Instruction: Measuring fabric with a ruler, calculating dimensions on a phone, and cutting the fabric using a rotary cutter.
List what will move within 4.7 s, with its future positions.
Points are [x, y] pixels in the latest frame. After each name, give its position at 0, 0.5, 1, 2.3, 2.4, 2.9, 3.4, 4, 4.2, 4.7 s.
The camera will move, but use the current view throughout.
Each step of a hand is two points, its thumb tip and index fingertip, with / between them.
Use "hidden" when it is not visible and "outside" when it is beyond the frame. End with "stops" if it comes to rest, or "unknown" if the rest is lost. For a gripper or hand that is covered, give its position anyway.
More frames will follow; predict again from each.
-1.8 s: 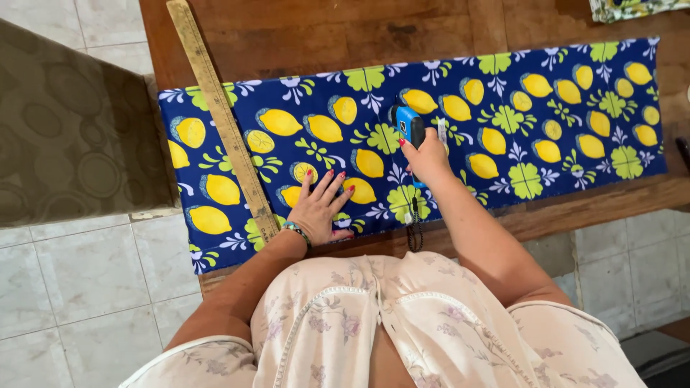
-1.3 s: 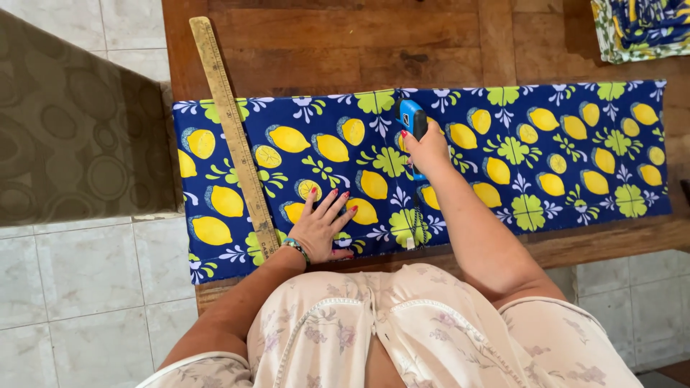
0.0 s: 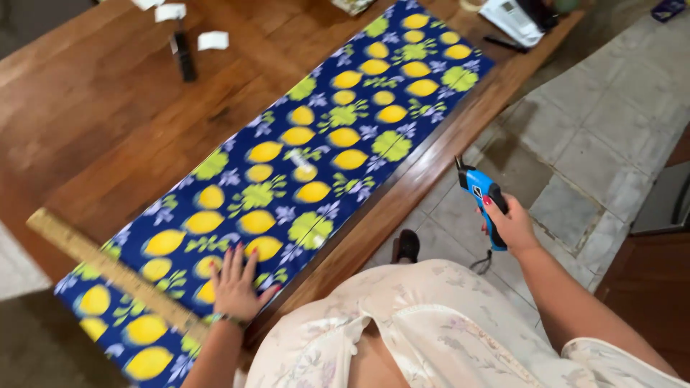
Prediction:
blue and black fabric cutter: [484, 200] [562, 46] [478, 37] hidden hidden hidden hidden hidden hidden hidden
navy lemon-print fabric piece: [178, 259] [178, 259] [178, 259] [178, 259] [178, 259] [178, 259] [178, 259] [178, 259] [178, 259] [195, 269]
left hand: [279, 283]/[258, 248] [355, 235]/[342, 219] [376, 329]/[347, 325] [239, 334]/[210, 348] [238, 332]/[202, 348] [235, 332]/[197, 346] stops
right hand: [487, 200]/[488, 195] [553, 65]/[553, 54] [471, 45]/[470, 43] [335, 207]/[327, 209] [319, 217]/[314, 216] [302, 222]/[301, 214] [305, 208]/[301, 209] [307, 212]/[308, 213] [310, 213]/[312, 215] [298, 226]/[306, 224]

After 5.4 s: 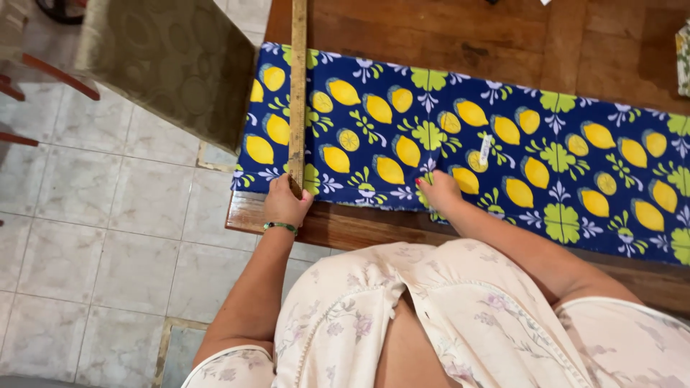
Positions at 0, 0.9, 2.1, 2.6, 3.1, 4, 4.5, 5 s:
wooden ruler: [298, 88] outside outside stops
navy lemon-print fabric piece: [334, 127] [352, 136] [380, 63] [505, 93] [601, 66] [558, 151] [592, 151] [579, 156]
left hand: [305, 193]/[289, 176] [341, 25]/outside [253, 164]/[256, 145] [328, 90]/[321, 85] [421, 8]/[420, 0] [424, 176]/[428, 168] [411, 173]/[409, 163] [399, 189]/[398, 171]
right hand: [416, 181]/[429, 186] [418, 189]/[432, 198] outside unknown

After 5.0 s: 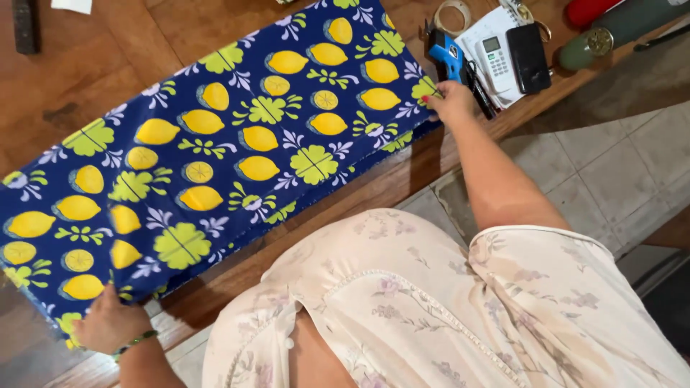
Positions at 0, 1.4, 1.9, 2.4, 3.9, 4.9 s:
navy lemon-print fabric piece: [221, 156] [245, 151] [227, 191] [220, 184] [211, 175] [211, 175]
left hand: [125, 299]/[111, 284] [129, 309]/[116, 293] [109, 311]/[95, 294] [142, 332]/[117, 303] [75, 208]/[56, 201] [136, 209]/[124, 181]
right hand: [424, 98]/[430, 90] [434, 101]/[446, 92] unknown

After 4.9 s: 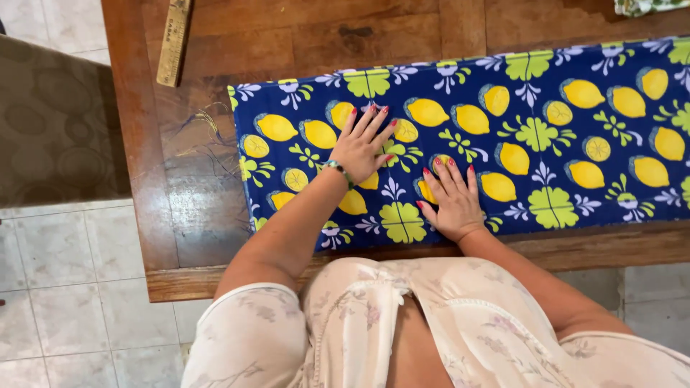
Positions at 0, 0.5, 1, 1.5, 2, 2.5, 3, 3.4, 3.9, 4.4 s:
navy lemon-print fabric piece: [474, 145] [474, 145] [474, 145] [474, 145] [474, 145] [474, 145] [461, 143] [458, 140] [455, 137] [451, 144]
left hand: [391, 150]/[392, 118] [384, 181]/[377, 146] [332, 246]/[346, 231] [346, 252]/[362, 228] [345, 246]/[344, 218] [275, 205]/[254, 204] [277, 209]/[262, 211] [268, 220]/[256, 232] [263, 220]/[261, 224] [264, 219]/[260, 226]
right hand: [420, 204]/[424, 172] [420, 204]/[424, 172] [419, 201]/[423, 170] [413, 203]/[411, 176] [380, 233]/[371, 208] [384, 231]/[374, 207] [377, 182]/[373, 178] [341, 78]/[344, 72] [338, 69]/[342, 71] [342, 154]/[338, 132]

